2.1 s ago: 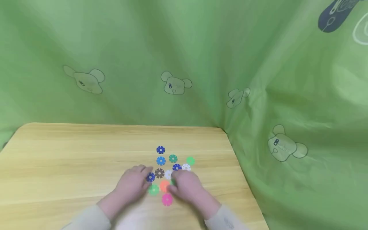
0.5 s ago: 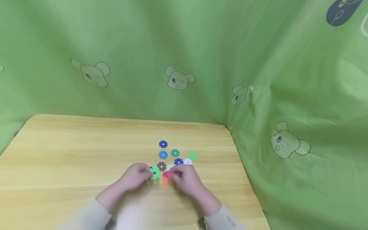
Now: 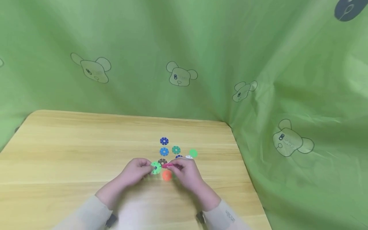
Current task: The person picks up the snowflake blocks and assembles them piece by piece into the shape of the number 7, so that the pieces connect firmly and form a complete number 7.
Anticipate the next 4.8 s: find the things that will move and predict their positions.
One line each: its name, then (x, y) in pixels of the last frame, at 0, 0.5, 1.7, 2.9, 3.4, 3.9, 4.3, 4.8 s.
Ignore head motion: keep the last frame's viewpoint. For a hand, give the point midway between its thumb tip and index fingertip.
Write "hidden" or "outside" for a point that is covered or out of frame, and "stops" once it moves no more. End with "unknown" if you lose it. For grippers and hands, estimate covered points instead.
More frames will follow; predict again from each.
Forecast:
light green snowflake block: (156, 168) (156, 167) (157, 171) (147, 166) (146, 165) (146, 165) stops
pink snowflake block: (167, 165) (167, 166) (163, 170) (158, 164) (157, 164) stops
light green snowflake block: (193, 153) (193, 153) (193, 153) (193, 153) (193, 152) (193, 152) (191, 153) (178, 152)
right hand: (176, 166) (175, 167) (173, 169) (203, 150) (202, 152) (203, 153) (202, 150) (189, 150)

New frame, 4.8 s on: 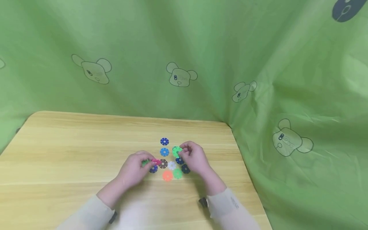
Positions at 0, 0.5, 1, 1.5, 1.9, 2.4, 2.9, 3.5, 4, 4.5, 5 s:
light green snowflake block: (178, 152) (167, 157) (166, 159) (166, 160) (165, 160) (164, 161) (160, 160) stops
right hand: (189, 150) (179, 155) (178, 156) (177, 158) (176, 158) (177, 158) (199, 145) (202, 154) (199, 160) (200, 160) (196, 158)

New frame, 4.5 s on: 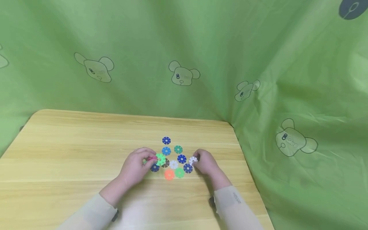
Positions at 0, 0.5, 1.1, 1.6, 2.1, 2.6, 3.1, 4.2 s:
light green snowflake block: (160, 159) (160, 159) (160, 160) (161, 161) (160, 161) (161, 162) hidden (152, 166)
white snowflake block: (193, 160) (188, 160) (173, 159) (170, 160) (168, 159) (168, 160) (165, 162) (160, 162)
left hand: (166, 159) (166, 159) (166, 159) (167, 160) (167, 159) (167, 160) (174, 163) (168, 163)
right hand: (202, 160) (198, 157) (184, 157) (181, 159) (180, 159) (179, 160) (176, 161) (197, 159)

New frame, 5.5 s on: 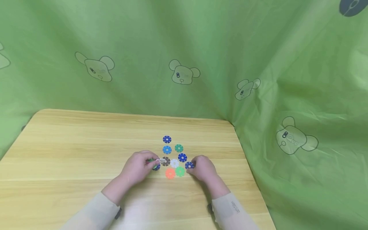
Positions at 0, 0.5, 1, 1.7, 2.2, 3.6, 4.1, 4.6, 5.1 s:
light green snowflake block: (152, 163) (153, 163) (153, 164) (152, 162) (153, 164) (157, 174) (153, 175) (151, 176) (148, 174)
white snowflake block: (160, 160) (161, 160) (161, 162) (161, 160) (161, 162) (164, 168) (159, 168) (156, 166) (153, 165)
blue snowflake block: (190, 165) (190, 166) (185, 165) (173, 161) (171, 161) (169, 163) (163, 162) (159, 161) (156, 159)
right hand: (198, 166) (199, 167) (195, 164) (185, 160) (182, 160) (178, 158) (191, 146) (195, 150) (192, 154)

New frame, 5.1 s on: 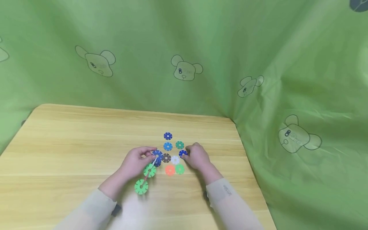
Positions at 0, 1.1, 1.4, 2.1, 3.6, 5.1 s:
light green snowflake block: (141, 187) (143, 186) (143, 185) (147, 185) (156, 187) (153, 183)
pink snowflake block: (145, 179) (147, 177) (147, 177) (150, 177) (157, 177) (153, 174)
light green snowflake block: (149, 171) (150, 168) (151, 169) (153, 168) (157, 168) (153, 166)
dark blue snowflake block: (183, 154) (184, 155) (183, 153) (173, 150) (166, 152) (160, 149)
left hand: (165, 153) (165, 151) (166, 150) (166, 150) (167, 150) (161, 147)
right hand: (193, 151) (194, 152) (193, 150) (185, 149) (178, 153) (188, 145)

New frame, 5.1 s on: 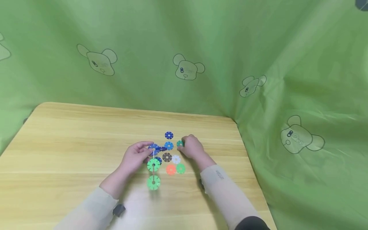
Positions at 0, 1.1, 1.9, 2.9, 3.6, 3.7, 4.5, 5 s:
light green snowflake block: (154, 183) (153, 181) (153, 180) (157, 184) (152, 183) (151, 184) (146, 185) (145, 184)
pink snowflake block: (154, 174) (153, 172) (153, 171) (157, 176) (153, 175) (152, 175) (145, 176) (144, 175)
light green snowflake block: (154, 165) (153, 163) (153, 163) (156, 166) (154, 167) (152, 167) (145, 167) (144, 167)
blue snowflake block: (154, 149) (153, 148) (153, 147) (155, 150) (150, 151) (147, 151) (140, 151) (139, 150)
dark blue snowflake block: (162, 149) (161, 148) (160, 147) (163, 149) (158, 149) (155, 149) (149, 150) (147, 149)
teal snowflake block: (180, 144) (180, 144) (171, 145) (170, 149) (167, 149) (165, 149) (157, 149) (157, 149)
left hand: (162, 146) (161, 145) (161, 144) (164, 147) (170, 149) (167, 150) (160, 149) (159, 149)
right hand: (189, 144) (188, 141) (182, 143) (180, 145) (183, 142) (187, 139) (179, 134) (179, 135)

